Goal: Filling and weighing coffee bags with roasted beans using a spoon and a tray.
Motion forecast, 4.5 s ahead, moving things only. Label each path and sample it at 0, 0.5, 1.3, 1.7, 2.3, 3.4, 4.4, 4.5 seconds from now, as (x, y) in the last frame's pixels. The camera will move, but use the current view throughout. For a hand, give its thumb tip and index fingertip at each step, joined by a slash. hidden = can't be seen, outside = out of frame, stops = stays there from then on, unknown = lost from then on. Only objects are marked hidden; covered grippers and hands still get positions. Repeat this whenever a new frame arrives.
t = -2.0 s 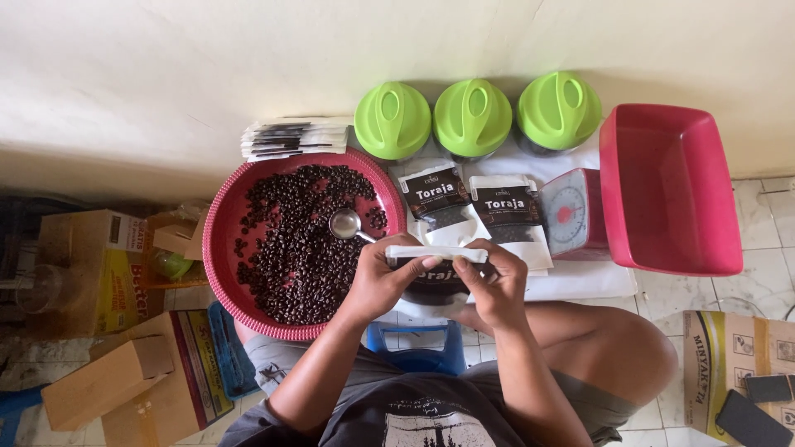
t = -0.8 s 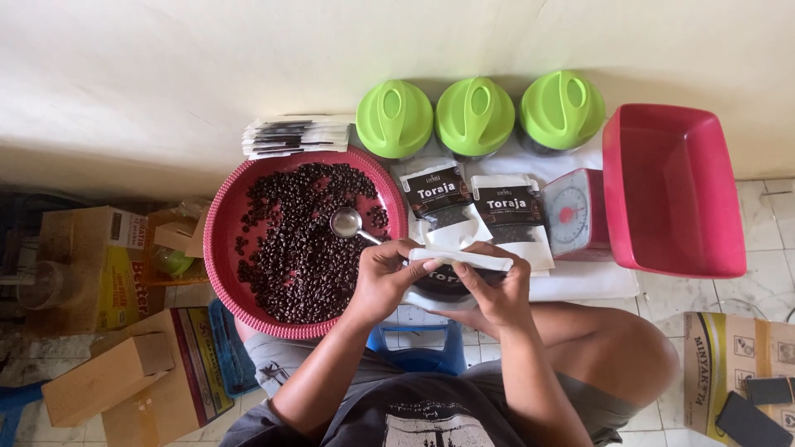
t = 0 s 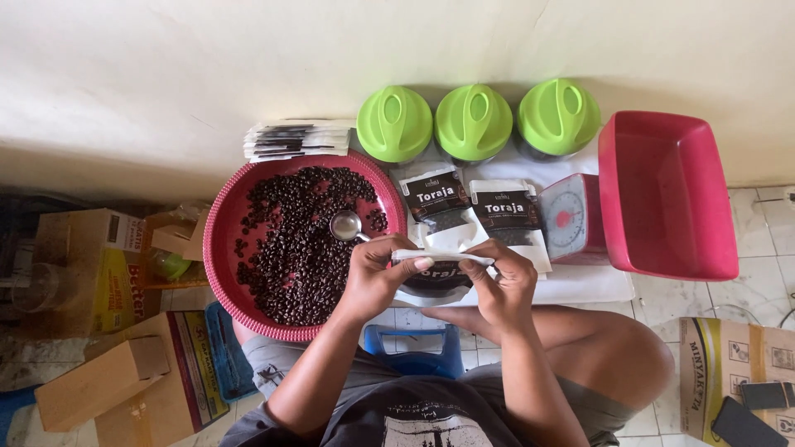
left hand: (432, 262)/(419, 268) (427, 258)/(432, 262) (439, 271)/(423, 270) (423, 255)/(420, 262) (428, 251)/(421, 253) (423, 252)/(424, 249) (429, 269)/(423, 267) (418, 263)/(411, 266)
right hand: (460, 254)/(460, 264) (485, 257)/(480, 264) (454, 262)/(463, 268) (483, 253)/(483, 262) (459, 258)/(463, 259) (475, 251)/(473, 260) (440, 279)/(457, 270) (453, 266)/(470, 263)

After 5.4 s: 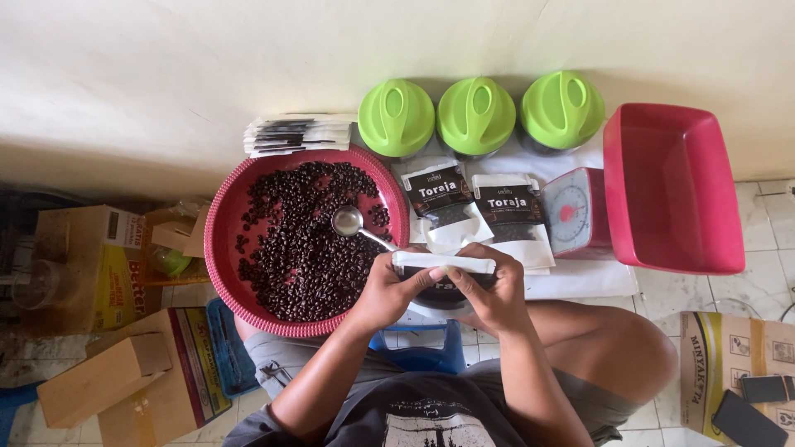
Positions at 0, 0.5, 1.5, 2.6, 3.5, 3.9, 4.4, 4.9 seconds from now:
black and white Toraja coffee pouch: (441, 277) (444, 270) (451, 273) (453, 268) (442, 274) (455, 268) (442, 262) (440, 255)
left hand: (445, 273)/(445, 270) (438, 267)/(433, 265) (436, 266)/(428, 265) (424, 265)/(413, 263) (442, 274)/(432, 273) (431, 270)/(416, 266) (438, 270)/(425, 247) (444, 262)/(438, 262)
right hand: (446, 263)/(449, 268) (462, 263)/(473, 269) (444, 272)/(455, 270) (487, 260)/(491, 269) (452, 267)/(462, 270) (487, 260)/(493, 264) (450, 265)/(448, 267) (441, 267)/(441, 267)

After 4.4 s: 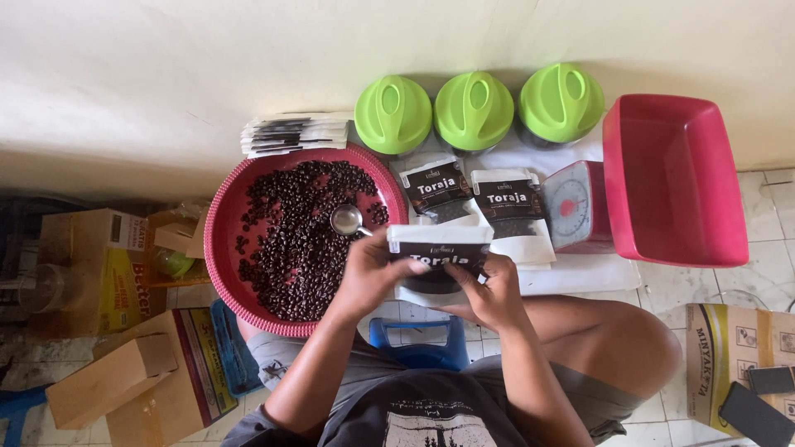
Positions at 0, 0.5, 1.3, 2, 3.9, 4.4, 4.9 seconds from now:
black and white Toraja coffee pouch: (439, 260) (436, 253) (530, 220) (507, 198) stops
left hand: (436, 267)/(423, 244) (442, 259)/(436, 260) (468, 270)/(470, 243) (455, 272)/(454, 242) (460, 280)/(463, 266) (444, 279)/(448, 264) (388, 262)/(386, 249)
right hand: (448, 262)/(446, 265) (439, 264)/(439, 265) (550, 249)/(548, 250) (532, 253)/(546, 244) unknown

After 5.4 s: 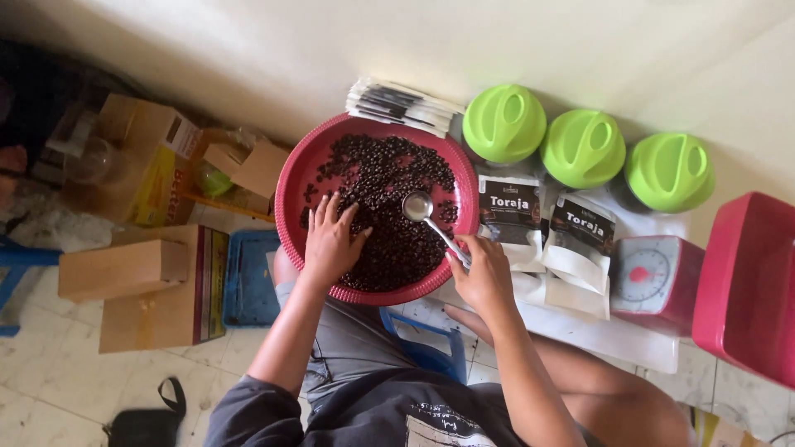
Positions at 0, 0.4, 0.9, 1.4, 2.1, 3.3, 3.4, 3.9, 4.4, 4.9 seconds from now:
left hand: (371, 233)/(356, 208) (373, 231)/(354, 204) (375, 232)/(357, 204) (374, 232)/(364, 208) (347, 226)/(334, 200) (345, 226)/(329, 203) stops
right hand: (448, 259)/(456, 239) (450, 259)/(454, 240) (453, 260)/(452, 241) (458, 239)/(457, 227) (423, 217)/(419, 207) (436, 213)/(431, 209) stops

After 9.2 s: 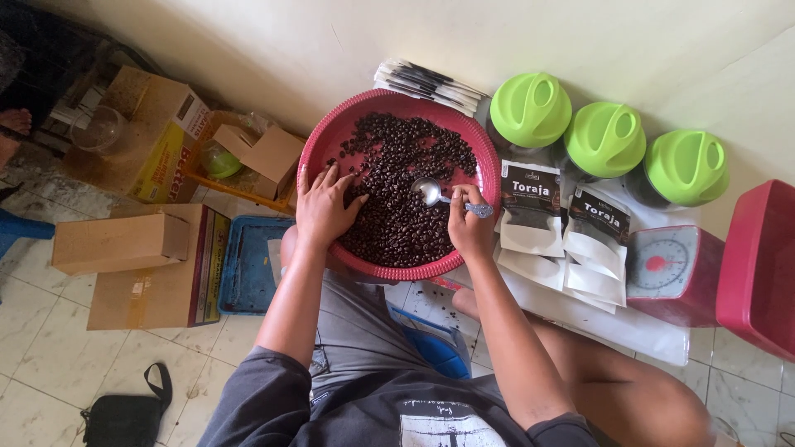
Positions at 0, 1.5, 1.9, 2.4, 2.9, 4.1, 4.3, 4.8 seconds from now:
right hand: (460, 193)/(454, 191) (460, 193)/(456, 191) (459, 193)/(453, 191) (462, 195)/(456, 191) (467, 195)/(460, 187) (470, 192)/(471, 182) stops

